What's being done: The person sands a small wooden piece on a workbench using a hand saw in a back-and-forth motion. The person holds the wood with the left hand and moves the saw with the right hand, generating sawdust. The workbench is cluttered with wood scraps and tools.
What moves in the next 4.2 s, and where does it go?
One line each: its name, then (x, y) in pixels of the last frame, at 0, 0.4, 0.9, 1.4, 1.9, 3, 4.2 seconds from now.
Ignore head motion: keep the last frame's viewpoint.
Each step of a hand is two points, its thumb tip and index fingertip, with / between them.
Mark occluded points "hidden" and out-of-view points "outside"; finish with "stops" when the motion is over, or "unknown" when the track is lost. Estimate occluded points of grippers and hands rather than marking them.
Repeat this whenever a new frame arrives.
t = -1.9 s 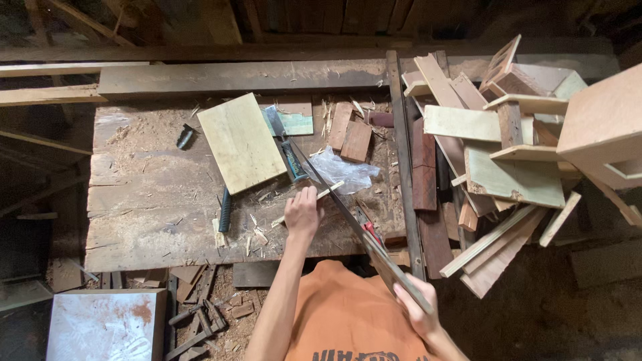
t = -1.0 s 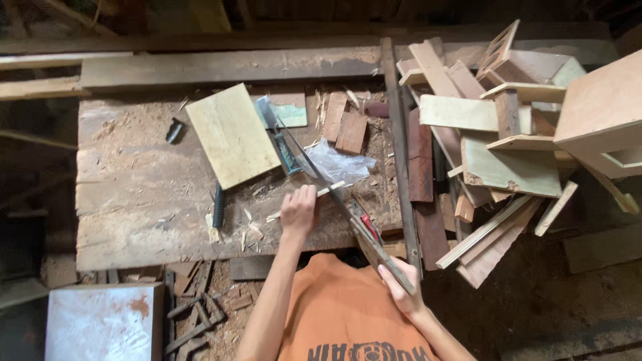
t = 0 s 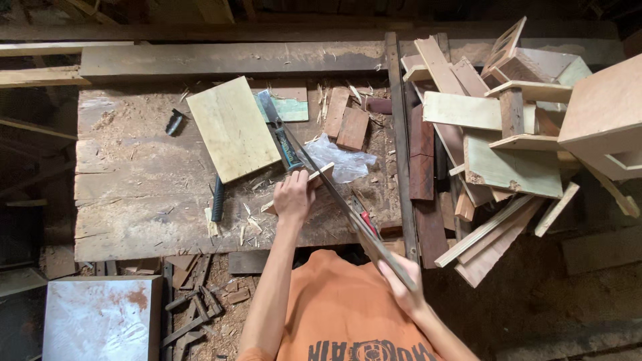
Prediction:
hand saw: (343, 205) (329, 185) (337, 190) (336, 191) (337, 197) (347, 210) (331, 185)
small pale wood strip: (298, 187) (300, 192) (301, 187) (303, 192) (296, 185) (302, 191) (307, 198)
left hand: (309, 182)/(305, 177) (307, 185)/(307, 184) (311, 186)/(307, 177) (314, 183)/(309, 182) (307, 183)/(303, 176) (313, 186)/(309, 185) (311, 189)/(312, 188)
right hand: (383, 262)/(383, 271) (367, 242)/(370, 252) (375, 250)/(371, 250) (375, 250)/(375, 257) (376, 255)/(378, 264) (387, 270)/(384, 276) (368, 244)/(370, 253)

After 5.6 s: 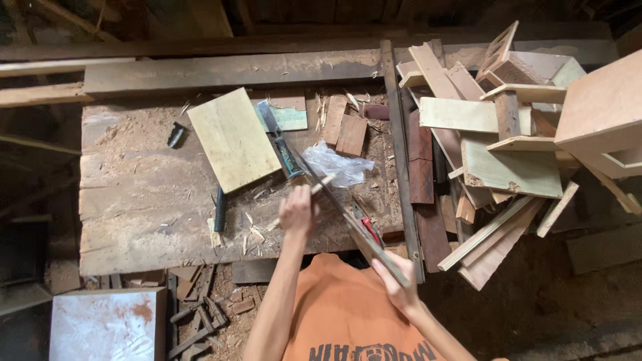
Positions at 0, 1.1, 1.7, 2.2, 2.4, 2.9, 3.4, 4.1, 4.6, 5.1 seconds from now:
hand saw: (338, 205) (330, 196) (339, 209) (340, 213) (323, 191) (325, 188) (325, 184) (343, 210) stops
right hand: (377, 261)/(380, 269) (370, 255)/(373, 264) (378, 265)/(378, 267) (380, 268)/(383, 277) (362, 245)/(368, 254) (362, 246)/(368, 256) (362, 242)/(368, 252) (384, 267)/(384, 277) (388, 267)/(389, 275) (381, 262)/(382, 272)

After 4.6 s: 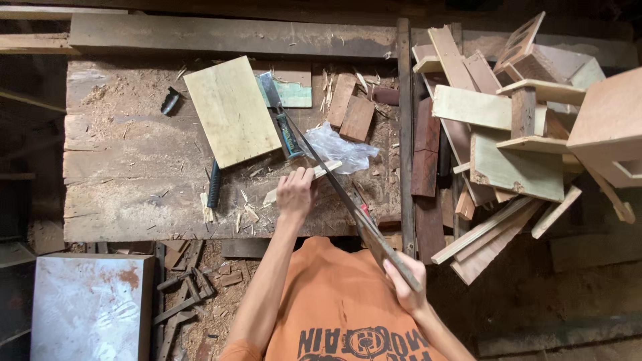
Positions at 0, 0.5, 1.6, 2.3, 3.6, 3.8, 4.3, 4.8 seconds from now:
hand saw: (345, 199) (342, 197) (328, 176) (331, 185) (339, 194) (329, 174) (333, 176) (335, 176)
right hand: (387, 262)/(387, 269) (380, 256)/(380, 266) (363, 235)/(367, 245) (369, 247)/(370, 255) (375, 253)/(377, 264) (362, 233)/(362, 243) (364, 235)/(363, 244) (369, 234)/(370, 245)

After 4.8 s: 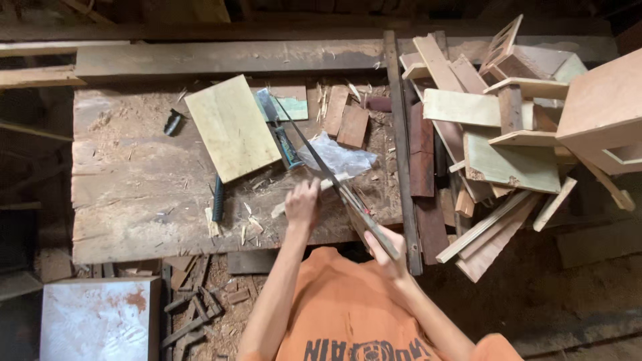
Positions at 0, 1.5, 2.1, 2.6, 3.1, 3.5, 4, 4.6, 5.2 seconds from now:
hand saw: (334, 179) (328, 184) (335, 207) (335, 209) (336, 212) (326, 197) (329, 199) (338, 213) (335, 203)
small pale wood strip: (310, 194) (304, 194) (295, 192) (289, 191) (291, 194) (291, 194) (293, 192) stops
left hand: (308, 184)/(316, 179) (305, 192)/(309, 187) (295, 187)/(298, 184) (296, 187)/(292, 185) (295, 188)/(295, 185) (293, 187)/(294, 183) (293, 187)/(295, 184) (298, 181)/(295, 185) (295, 184)/(298, 180)
right hand: (370, 234)/(371, 245) (363, 242)/(366, 251) (373, 263)/(375, 271) (378, 269)/(377, 273) (379, 265)/(379, 270) (370, 255)/(370, 257) (370, 251)/(371, 256) (378, 267)/(379, 273) (375, 256)/(376, 264)

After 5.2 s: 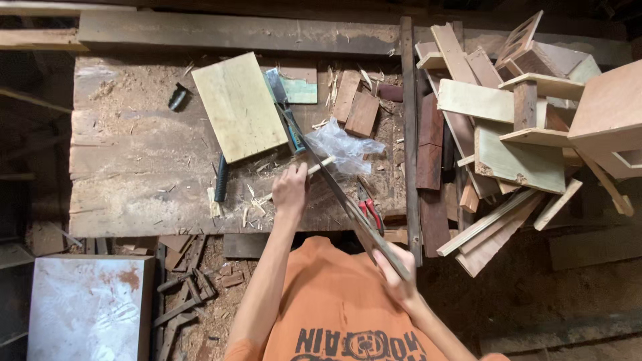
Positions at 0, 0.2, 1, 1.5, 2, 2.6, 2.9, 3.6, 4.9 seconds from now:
hand saw: (340, 195) (325, 170) (333, 184) (336, 187) (337, 187) (327, 171) (340, 192) (324, 166) (329, 176)
right hand: (377, 251)/(378, 259) (362, 232)/(363, 239) (372, 243)/(372, 252) (377, 248)/(377, 255) (374, 246)/(375, 256) (363, 229)/(365, 239) (378, 251)/(375, 256) (359, 223)/(362, 235) (368, 235)/(369, 243)

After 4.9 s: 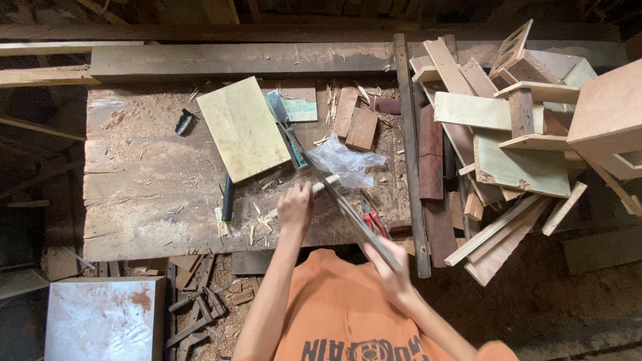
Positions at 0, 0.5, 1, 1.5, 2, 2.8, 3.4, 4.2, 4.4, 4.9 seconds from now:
hand saw: (331, 191) (332, 192) (328, 185) (330, 186) (329, 184) (343, 204) (332, 189) (346, 210) (329, 185) (328, 184)
right hand: (372, 247)/(373, 255) (371, 248)/(371, 255) (371, 245)/(373, 255) (368, 243)/(370, 252) (367, 242)/(369, 251) (382, 261)/(384, 270) (368, 243)/(371, 253) (389, 269)/(386, 270) (367, 241)/(368, 247) (369, 241)/(367, 246)

